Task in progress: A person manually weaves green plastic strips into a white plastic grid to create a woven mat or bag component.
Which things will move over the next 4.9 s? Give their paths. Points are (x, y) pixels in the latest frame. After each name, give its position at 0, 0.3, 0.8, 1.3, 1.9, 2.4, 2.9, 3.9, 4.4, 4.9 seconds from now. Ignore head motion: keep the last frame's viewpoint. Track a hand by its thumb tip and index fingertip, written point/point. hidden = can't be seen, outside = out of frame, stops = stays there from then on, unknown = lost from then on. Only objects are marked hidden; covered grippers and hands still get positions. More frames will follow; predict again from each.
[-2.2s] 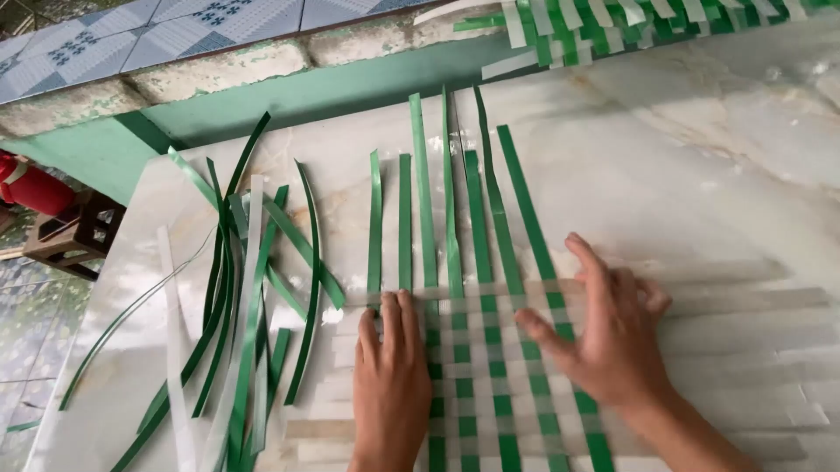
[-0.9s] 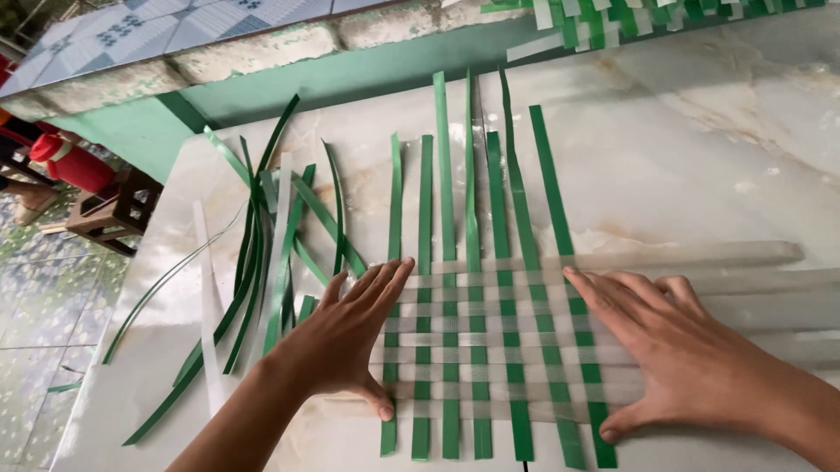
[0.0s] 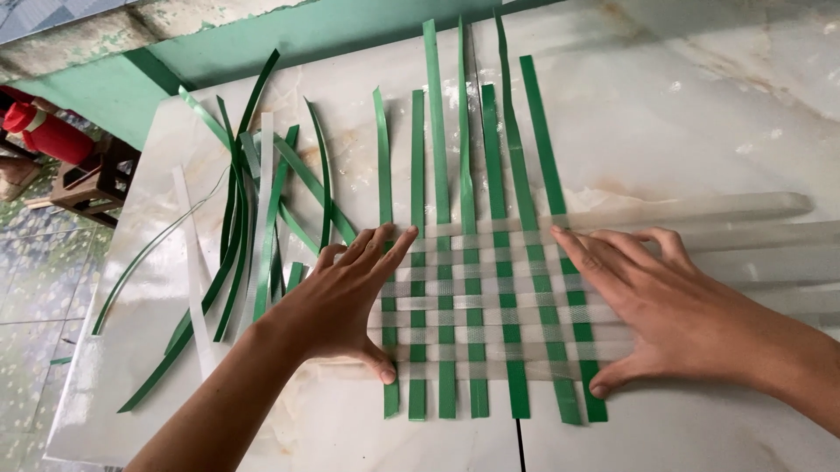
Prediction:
left hand: (392, 389)/(412, 231) (392, 391)/(409, 233) (394, 390)/(407, 229) (395, 390)/(411, 229) (399, 389)/(411, 224) (382, 352)/(328, 196) (394, 313)/(365, 297) (310, 284)/(313, 258) (413, 378)/(374, 357) (535, 365)/(501, 320)
right hand: (583, 401)/(550, 232) (581, 398)/(555, 223) (556, 414)/(526, 243) (609, 414)/(575, 229) (629, 393)/(669, 357) unknown

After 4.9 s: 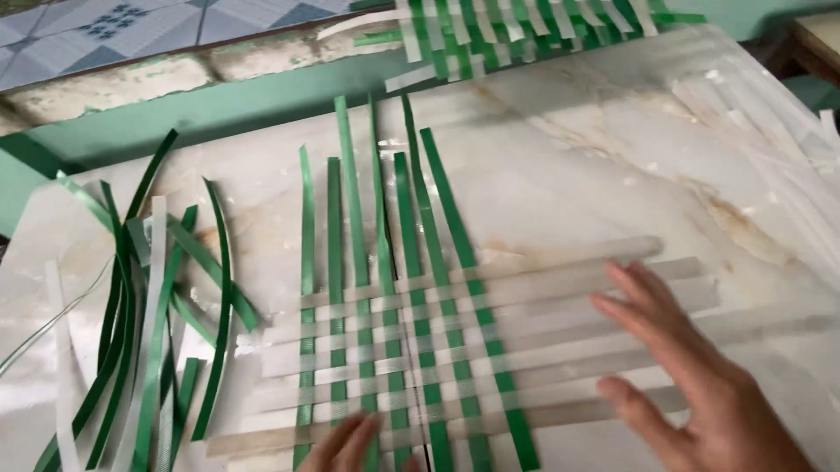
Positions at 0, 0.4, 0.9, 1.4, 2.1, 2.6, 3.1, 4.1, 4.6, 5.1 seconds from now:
green plastic strip: (157, 334) (157, 334) (157, 334) (157, 334) (157, 334) (148, 350) (131, 362) (344, 321) (555, 245) (520, 298)
left hand: (442, 434)/(404, 393) (532, 390)/(503, 323) (533, 385)/(494, 319) (531, 430)/(482, 323) (515, 422)/(466, 348) (145, 412)/(124, 404) (93, 425)/(116, 406) (336, 428)/(344, 423) (495, 436)/(520, 385) unknown
right hand: (591, 384)/(578, 301) (581, 387)/(575, 311) (569, 383)/(574, 300) (564, 384)/(562, 305) (569, 388)/(568, 312) (566, 369)/(568, 306) (568, 364)/(568, 307) (548, 408)/(525, 370) (583, 387)/(574, 395) (560, 388)/(547, 341)

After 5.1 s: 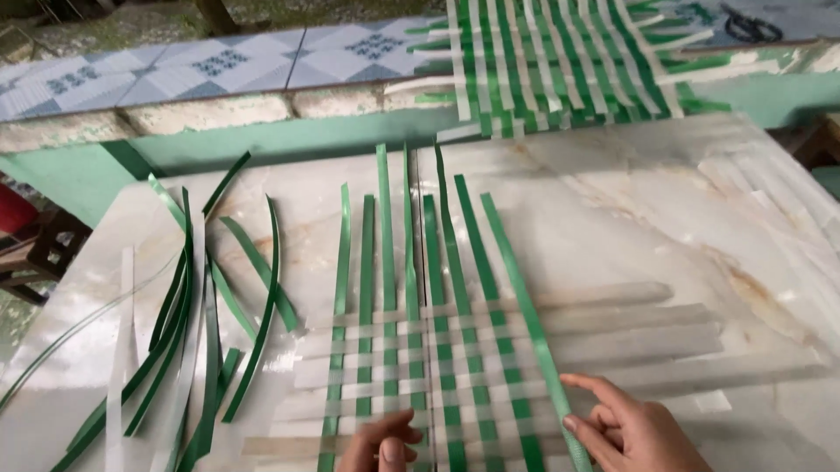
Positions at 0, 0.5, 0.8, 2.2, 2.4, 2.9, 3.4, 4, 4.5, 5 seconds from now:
green plastic strip: (537, 334) (533, 326) (540, 324) (600, 297) (736, 260) (591, 150) (588, 156) (575, 180) (605, 175) (568, 188)
right hand: (568, 421)/(559, 377) (559, 425)/(553, 383) (560, 422)/(557, 378) (618, 451)/(607, 412) (664, 344)/(646, 346) (575, 246)/(591, 257) (580, 242)/(609, 244) (590, 261)/(600, 257) (617, 262)/(632, 259) (602, 261)/(591, 234)

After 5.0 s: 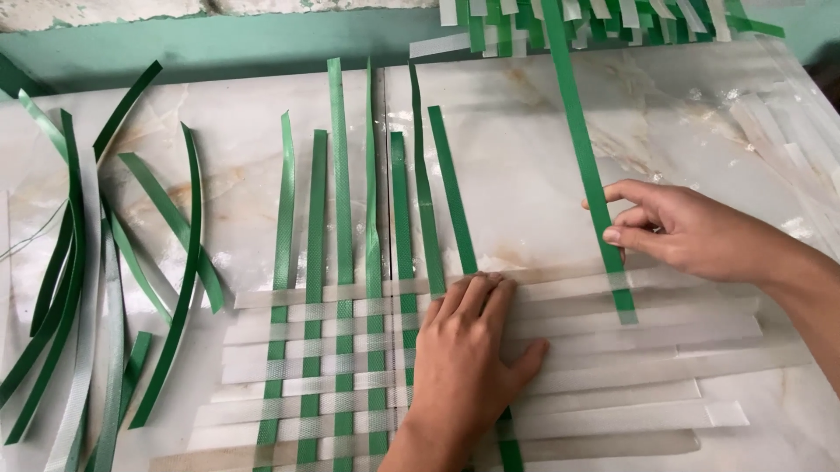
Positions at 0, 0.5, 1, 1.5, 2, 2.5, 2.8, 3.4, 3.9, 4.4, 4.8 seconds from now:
green plastic strip: (579, 131) (606, 146) (654, 145) (619, 160) (589, 169) (624, 172) (629, 180) (645, 182) (645, 175) (644, 182) (624, 206)
left hand: (539, 340)/(514, 287) (540, 341)/(512, 288) (539, 336)/(513, 289) (541, 336)/(514, 291) (569, 375)/(511, 298) (561, 373)/(508, 299) (562, 379)/(507, 294) (566, 374)/(509, 290) (567, 376)/(510, 291) (567, 374)/(510, 290) (576, 378)/(510, 290)
right hand: (615, 232)/(601, 194) (618, 254)/(619, 241) (653, 258)/(656, 244) (635, 258)/(643, 259) (621, 248)/(643, 260) (625, 255)/(624, 256) (627, 262)/(631, 263) (630, 267)/(626, 260) (642, 257)/(653, 267) (644, 265)/(653, 273) (631, 254)/(654, 276)

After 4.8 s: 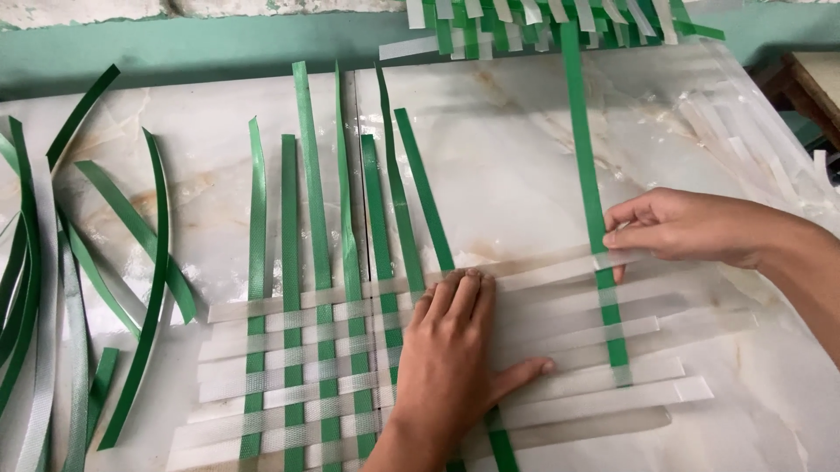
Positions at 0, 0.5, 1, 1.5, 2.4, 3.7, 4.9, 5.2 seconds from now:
green plastic strip: (591, 199) (591, 216) (601, 215) (612, 228) (607, 276) (530, 302) stops
left hand: (555, 364)/(489, 283) (566, 425)/(484, 286) (566, 421)/(486, 290) (566, 424)/(485, 294) (569, 418)/(490, 287) (568, 415)/(498, 275) (560, 436)/(489, 287) (562, 435)/(490, 290)
right hand: (599, 244)/(621, 264) (604, 242)/(617, 250) (605, 241)/(623, 260) (616, 246)/(613, 265) (593, 236)/(610, 233) (558, 453)/(506, 274) (577, 431)/(553, 265) (585, 430)/(563, 265)

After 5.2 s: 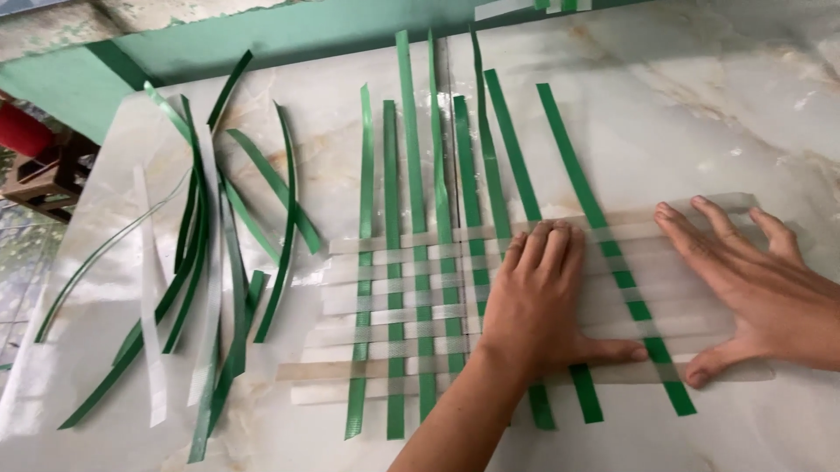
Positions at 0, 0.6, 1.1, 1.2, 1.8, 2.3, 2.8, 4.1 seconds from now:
green plastic strip: (610, 249) (610, 249) (613, 245) (611, 243) (592, 254) (584, 254) (578, 252) (578, 250)
left hand: (644, 360)/(576, 231) (654, 360)/(584, 228) (630, 391)/(594, 224) (630, 392)/(595, 224) (628, 393)/(593, 226) (615, 372)/(578, 197) (586, 402)/(581, 225) (589, 402)/(586, 228)
right hand: (670, 386)/(656, 215) (676, 379)/(664, 214) (660, 424)/(608, 243) (656, 424)/(605, 241) (628, 424)/(597, 238) (605, 420)/(593, 241) (605, 426)/(586, 242) (598, 419)/(585, 239)

